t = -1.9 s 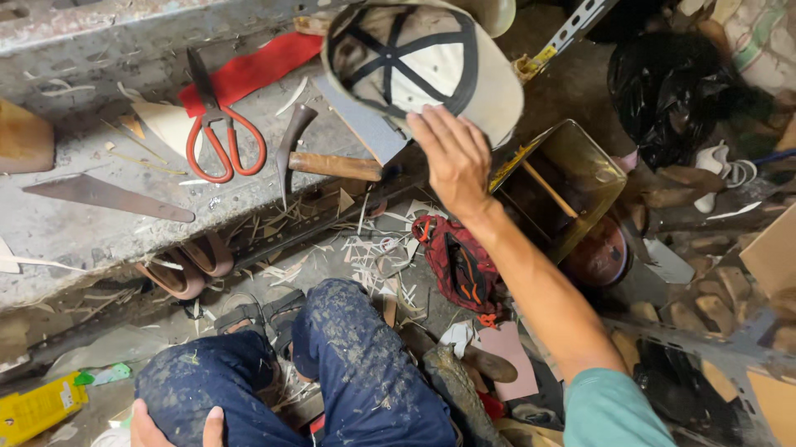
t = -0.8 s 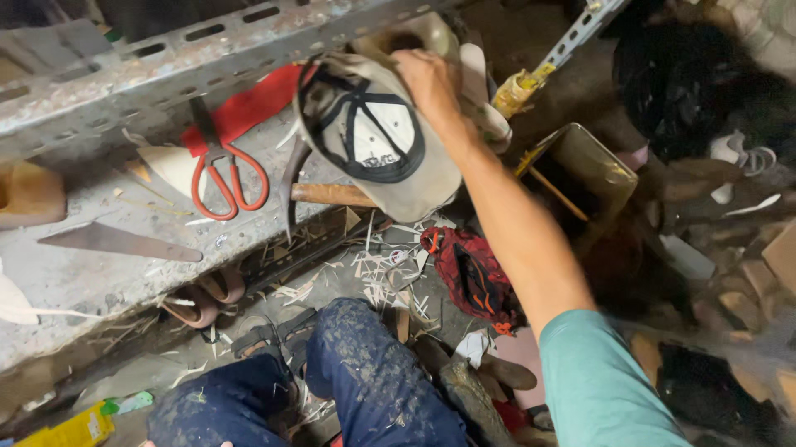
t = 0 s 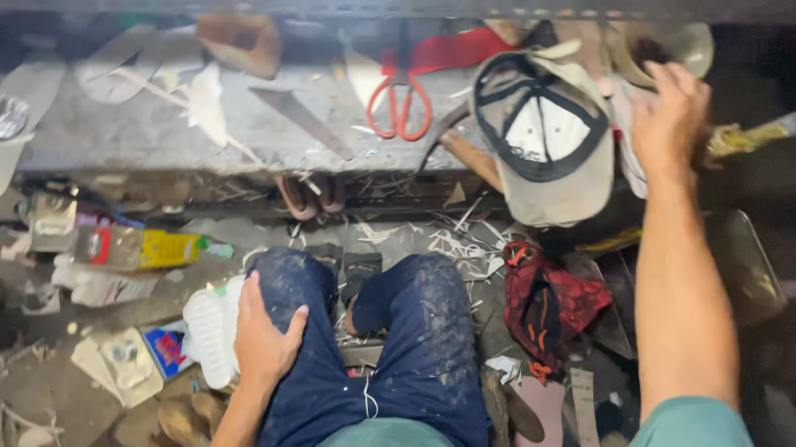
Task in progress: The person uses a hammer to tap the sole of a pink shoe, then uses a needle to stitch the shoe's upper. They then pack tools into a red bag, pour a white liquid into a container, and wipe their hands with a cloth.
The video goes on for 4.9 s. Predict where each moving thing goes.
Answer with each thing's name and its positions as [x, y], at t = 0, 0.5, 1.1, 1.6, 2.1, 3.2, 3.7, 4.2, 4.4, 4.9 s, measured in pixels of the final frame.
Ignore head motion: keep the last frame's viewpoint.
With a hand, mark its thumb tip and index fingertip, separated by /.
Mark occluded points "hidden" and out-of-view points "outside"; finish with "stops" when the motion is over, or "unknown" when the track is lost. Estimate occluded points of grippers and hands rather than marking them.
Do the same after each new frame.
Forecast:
long thin pale strip: [152, 86] [152, 86] [130, 91] hidden hidden hidden hidden hidden hidden hidden
left hand: [302, 316]/[255, 281] [322, 319]/[277, 274] [281, 329]/[243, 286] [269, 332]/[237, 287] [278, 356]/[280, 321] [200, 375]/[157, 352] [221, 371]/[169, 349] [240, 393]/[195, 363] [254, 418]/[228, 383] [294, 348]/[244, 314]
right hand: [646, 106]/[649, 71] [407, 178]/[404, 170] [228, 124]/[231, 116] [223, 113]/[201, 102] [377, 280]/[373, 259] [442, 323]/[469, 292] [498, 365]/[495, 346] [501, 386]/[487, 387] [471, 400]/[480, 380] [422, 335]/[457, 298]

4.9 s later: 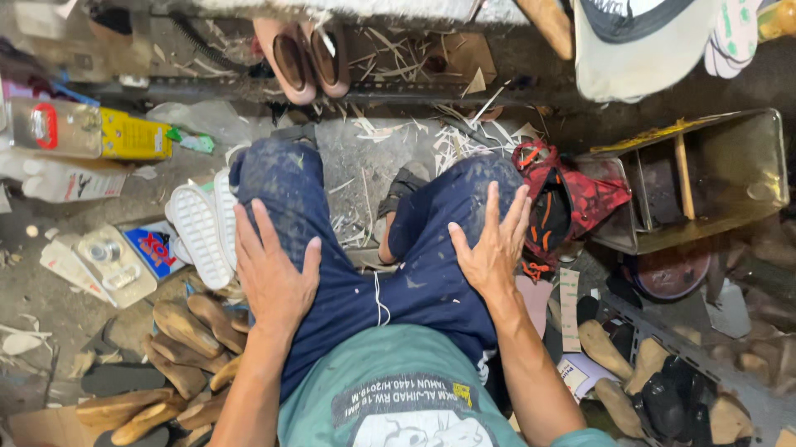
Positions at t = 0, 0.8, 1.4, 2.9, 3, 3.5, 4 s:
left hand: [318, 248]/[258, 209] [338, 224]/[283, 184] [353, 226]/[327, 182] [259, 320]/[264, 338] [263, 320]/[269, 340] [263, 308]/[267, 325] [240, 314]/[238, 309]
right hand: [454, 233]/[497, 191] [466, 165]/[463, 161] [480, 178]/[486, 164] stops

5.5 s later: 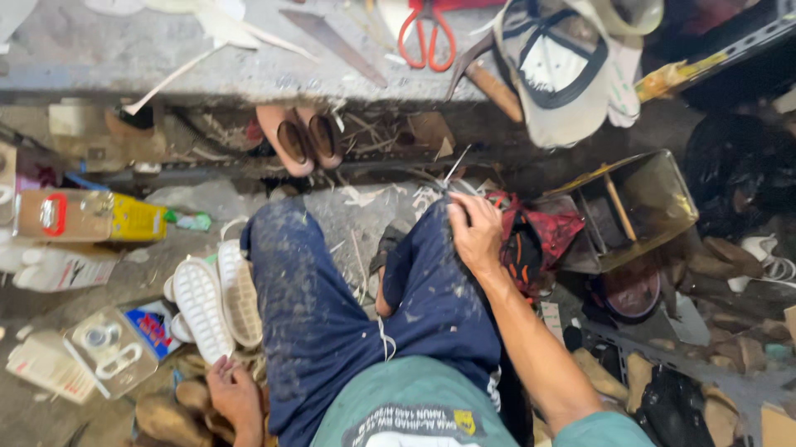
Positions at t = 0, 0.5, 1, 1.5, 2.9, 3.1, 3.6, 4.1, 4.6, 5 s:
small rectangular container: hidden hidden outside [328, 66] [335, 70] stops
white plastic bottle with black logo: [65, 269] [65, 269] [65, 269] [65, 269] [65, 269] [70, 270] [44, 286] [23, 287] [317, 333] [349, 329]
small white bottle cap: [30, 257] [30, 257] [30, 257] [30, 257] [30, 257] [45, 263] outside [68, 297] [302, 315] [378, 308]
left hand: [234, 374]/[222, 363] [318, 283]/[283, 260] [314, 279]/[281, 257] [313, 276]/[281, 253] [82, 285]/[15, 274] [83, 283]/[33, 284] [30, 294]/outside [18, 303]/outside [335, 366]/[276, 320] [366, 366]/[327, 313]
right hand: [453, 214]/[453, 204] [497, 7]/outside outside [354, 83]/[339, 84] [408, 238]/[405, 231] [404, 239]/[401, 231] [397, 239]/[396, 230] [366, 215]/[360, 208] [303, 345]/[318, 300] [381, 339]/[373, 303]

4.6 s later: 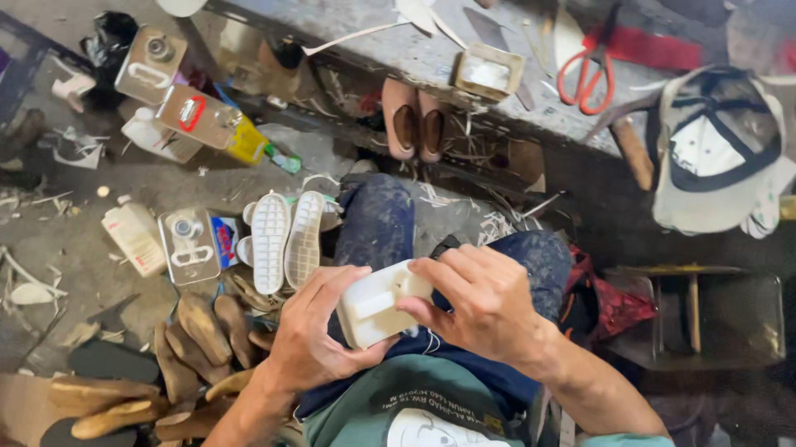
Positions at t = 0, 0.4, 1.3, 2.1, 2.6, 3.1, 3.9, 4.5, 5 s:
white plastic bottle with black logo: [382, 303] [409, 312] [458, 214] [418, 107] [407, 70] [413, 66] [419, 70] [459, 107] [491, 282]
small white bottle cap: [413, 284] [480, 306] [565, 183] [504, 202] [487, 217] [485, 217] [487, 215] [591, 98] [555, 273]
small frayed dirty rag: hidden hidden hidden [388, 194] [364, 172] [366, 158] [370, 160] hidden hidden
left hand: [395, 340]/[363, 278] [416, 351]/[397, 290] [457, 251]/[453, 194] [435, 145]/[398, 97] [412, 109]/[391, 46] [418, 105]/[396, 44] [426, 108]/[401, 50] [459, 152]/[449, 81] [486, 310]/[492, 261]
right hand: [397, 311]/[416, 275] [460, 334]/[458, 298] [538, 209]/[531, 192] [494, 215]/[495, 203] [477, 226]/[474, 218] [475, 227]/[472, 219] [478, 225]/[475, 217] [563, 122]/[579, 93] [540, 300]/[549, 279]

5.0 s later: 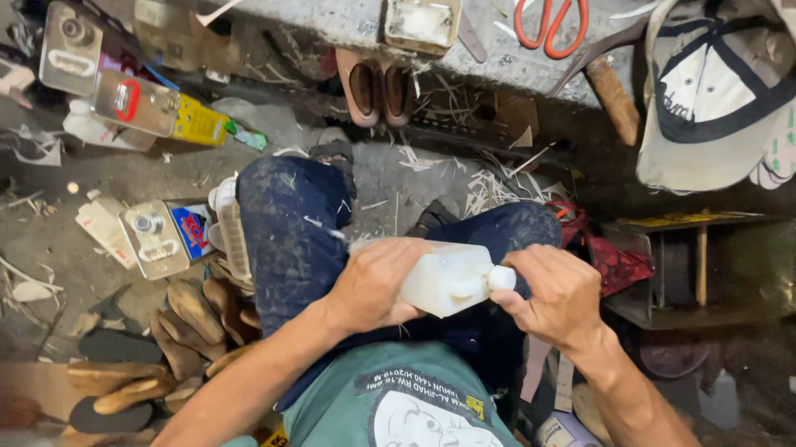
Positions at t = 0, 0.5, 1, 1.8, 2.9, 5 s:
white plastic bottle with black logo: [444, 278] [434, 296] [429, 321] [85, 163] [144, 165] hidden
small white bottle cap: [501, 278] [481, 303] [479, 342] [44, 140] hidden hidden
left hand: [436, 311]/[441, 257] [425, 333]/[418, 284] [408, 365]/[400, 313] [114, 166]/[51, 177] [180, 130]/[113, 134] [378, 286]/[366, 251]
right hand: [488, 306]/[507, 275] [480, 328]/[476, 291] [465, 364]/[500, 341] [491, 249]/[495, 230] [514, 262]/[536, 245] [460, 361]/[459, 359]

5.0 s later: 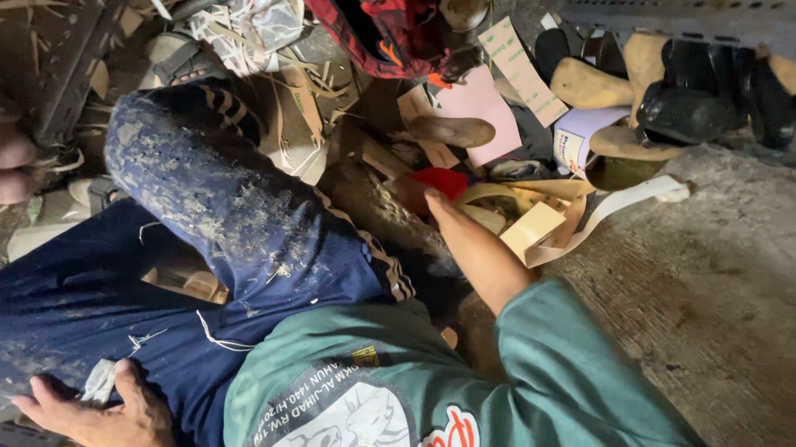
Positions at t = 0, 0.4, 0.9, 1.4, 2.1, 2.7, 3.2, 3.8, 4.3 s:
white cloth: hidden [464, 175] [477, 170] [405, 163] [196, 324] [224, 287] [171, 301] [165, 297] [119, 319]
left hand: [124, 365]/[38, 389] [126, 351]/[38, 372] [138, 351]/[45, 366] [159, 346]/[61, 343] [162, 329]/[183, 260] [153, 303]/[184, 262] [163, 325]/[173, 322] [171, 346]/[176, 308] [168, 379]/[140, 311]
right hand: [400, 208]/[404, 203] [480, 175]/[482, 173] [488, 176]/[493, 181] [425, 191]/[426, 182] [281, 365]/[287, 331] [282, 282]/[287, 274] [207, 318]/[186, 267] [195, 287]/[172, 242] [135, 348]/[114, 275]

